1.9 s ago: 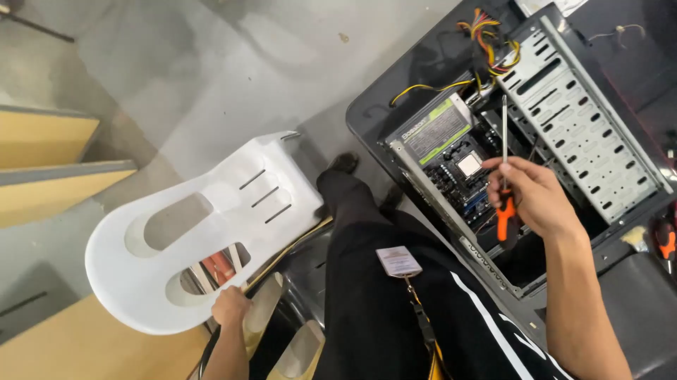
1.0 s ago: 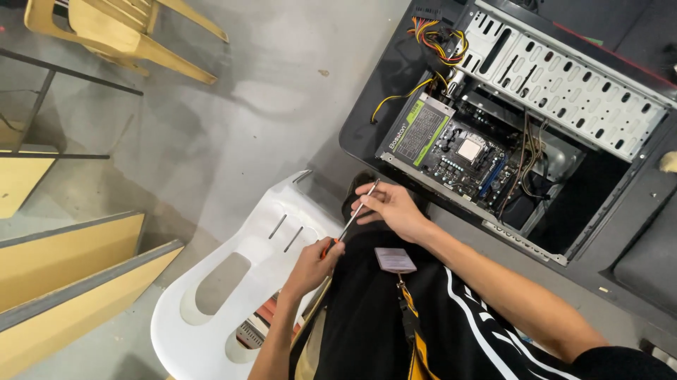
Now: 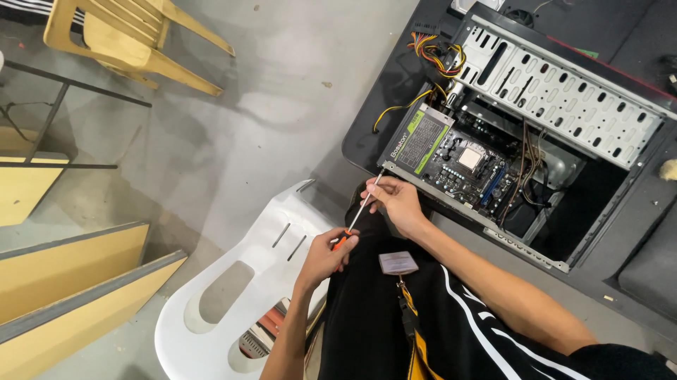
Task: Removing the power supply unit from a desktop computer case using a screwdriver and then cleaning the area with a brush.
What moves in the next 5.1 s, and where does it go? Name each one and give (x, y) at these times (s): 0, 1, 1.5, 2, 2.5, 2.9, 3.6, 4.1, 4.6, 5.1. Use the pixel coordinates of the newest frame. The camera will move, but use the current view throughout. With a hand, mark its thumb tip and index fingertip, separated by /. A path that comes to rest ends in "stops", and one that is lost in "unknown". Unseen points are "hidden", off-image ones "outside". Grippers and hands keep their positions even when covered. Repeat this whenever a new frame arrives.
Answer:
orange and black screwdriver: (347, 233) (347, 235) (353, 238) (347, 236) (367, 239) (350, 237) (348, 229) (333, 223) (336, 225) (340, 231)
left hand: (356, 239)/(356, 236) (354, 239)/(345, 258) (365, 254)/(356, 269) (357, 241)/(340, 258) (374, 246)/(369, 257) (355, 250)/(357, 258) (352, 238)/(342, 244) (341, 231)/(325, 243) (337, 236)/(332, 236) (333, 228)/(340, 242)
right hand: (369, 186)/(366, 183) (369, 183)/(367, 182) (374, 184)/(369, 182) (413, 107)/(435, 95) (399, 110)/(410, 100) (397, 110)/(409, 99) (398, 108)/(409, 100) (398, 107)/(409, 99) (398, 111)/(408, 96) (368, 193)/(364, 180)

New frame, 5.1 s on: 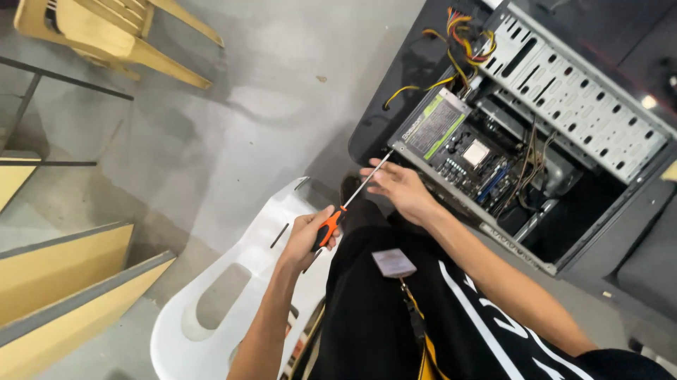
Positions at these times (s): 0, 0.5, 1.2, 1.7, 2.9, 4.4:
orange and black screwdriver: (341, 211) (356, 213) (369, 180) (369, 180) (373, 175) (344, 207)
left hand: (334, 206)/(338, 222) (366, 216)/(351, 210) (369, 185)/(365, 185) (372, 186)/(365, 186) (374, 175)/(374, 180) (393, 155)/(390, 151)
right hand: (374, 175)/(371, 162) (374, 171)/(374, 174) (375, 188)/(375, 179) (405, 172)/(448, 90) (409, 167)/(445, 91) (409, 168)/(445, 90)

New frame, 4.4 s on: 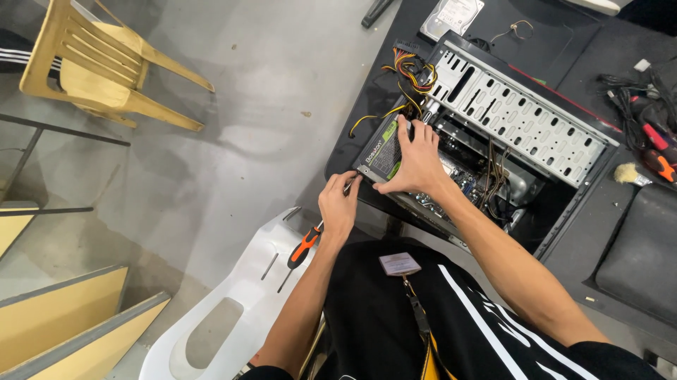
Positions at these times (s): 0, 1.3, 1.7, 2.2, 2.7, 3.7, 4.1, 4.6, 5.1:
orange and black screwdriver: (317, 229) (325, 223) (331, 225) (350, 235) (352, 237) (352, 230) (336, 183) (315, 123) (302, 131)
small metal screw: hidden hidden (355, 177) (355, 173) (353, 174) (345, 167) (417, 123) (492, 22) hidden
left hand: (359, 178)/(355, 174) (357, 174)/(362, 180) (361, 174)/(357, 176) (359, 178)/(354, 174) (353, 173)/(359, 177) (343, 167)/(355, 185) (407, 121)/(403, 150) (341, 77)/(346, 99) (325, 77)/(331, 98)
right hand: (375, 188)/(400, 117) (375, 189)/(399, 118) (374, 188)/(398, 116) (376, 190)/(399, 117) (376, 188)/(399, 117) (389, 177)/(402, 119) (425, 122)/(422, 119) (496, 22)/(494, 25) outside

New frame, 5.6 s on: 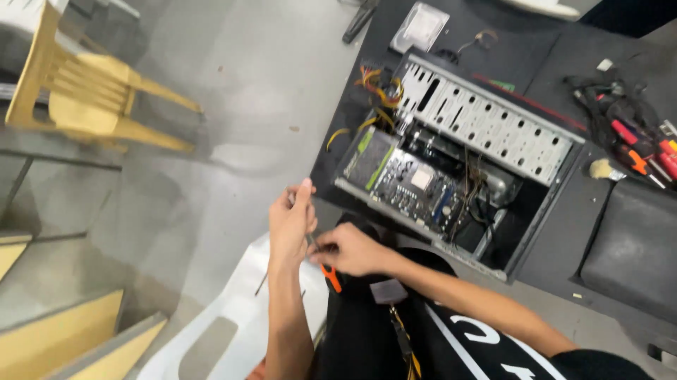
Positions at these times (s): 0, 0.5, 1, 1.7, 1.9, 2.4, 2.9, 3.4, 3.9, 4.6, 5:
orange and black screwdriver: (324, 264) (349, 266) (339, 265) (341, 263) (341, 263) (342, 263) (338, 263) (337, 259) (331, 256) (324, 254) (324, 253)
left hand: (306, 182)/(315, 192) (355, 285)/(349, 273) (345, 278)/(337, 270) (345, 278)/(337, 269) (346, 278)/(338, 269) (347, 277)/(339, 268) (343, 276)/(333, 266) (346, 280)/(330, 271) (335, 266)/(323, 271) (321, 266)/(322, 261) (305, 257)/(317, 257)
right hand: (314, 261)/(316, 258) (343, 264)/(341, 261) (343, 243)/(343, 243) (343, 243)/(343, 244) (344, 244)/(344, 243) (344, 244)/(343, 243) (343, 243)/(342, 242) (343, 240)/(344, 239) (386, 210)/(396, 194) (383, 228)/(384, 220) (347, 224)/(343, 220)

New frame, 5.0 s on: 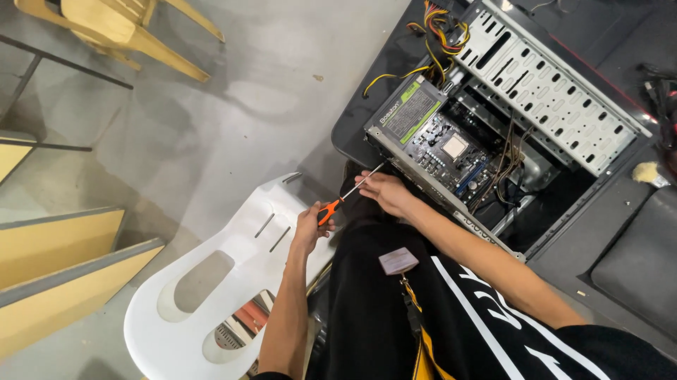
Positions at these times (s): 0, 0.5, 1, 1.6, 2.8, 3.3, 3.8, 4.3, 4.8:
orange and black screwdriver: (336, 203) (341, 208) (346, 211) (359, 195) (372, 183) (369, 185) (369, 187) (343, 214) (346, 212)
left hand: (318, 202)/(329, 206) (327, 210)/(328, 209) (359, 222)/(343, 208) (365, 193)/(363, 194) (373, 186)/(368, 185) (372, 186)/(368, 185) (377, 187)/(370, 181) (376, 173)/(376, 176) (383, 170)/(375, 168)
right hand: (366, 178)/(362, 173) (366, 173)/(368, 174) (365, 172)/(370, 177) (365, 181)/(372, 180) (400, 167)/(441, 101) (409, 166)/(442, 108) stops

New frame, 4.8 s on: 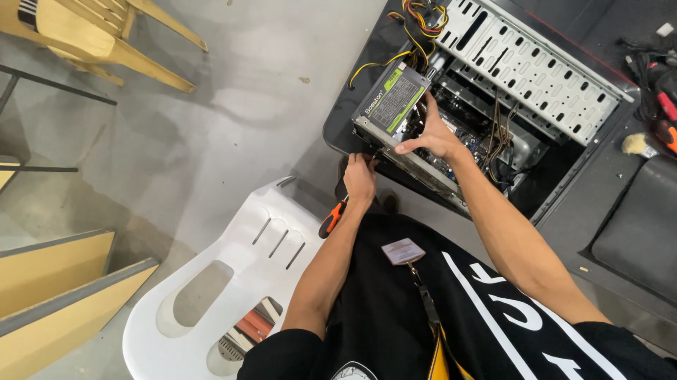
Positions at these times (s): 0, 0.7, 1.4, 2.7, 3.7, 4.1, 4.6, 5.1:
orange and black screwdriver: (341, 207) (341, 212) (345, 205) (324, 142) (350, 74) (346, 81) (351, 83) (346, 98)
left hand: (375, 161)/(367, 160) (376, 161)/(368, 158) (380, 155)/(370, 154) (329, 134)/(337, 148) (372, 11)/(376, 34) (374, 20)/(376, 43) (387, 27)/(386, 51) (400, 54)/(384, 65)
right hand: (401, 156)/(427, 94) (397, 156)/(427, 96) (396, 156)/(428, 96) (416, 124)/(437, 94) outside (512, 21)/(515, 11) (514, 34)/(513, 27) (432, 99)/(430, 70)

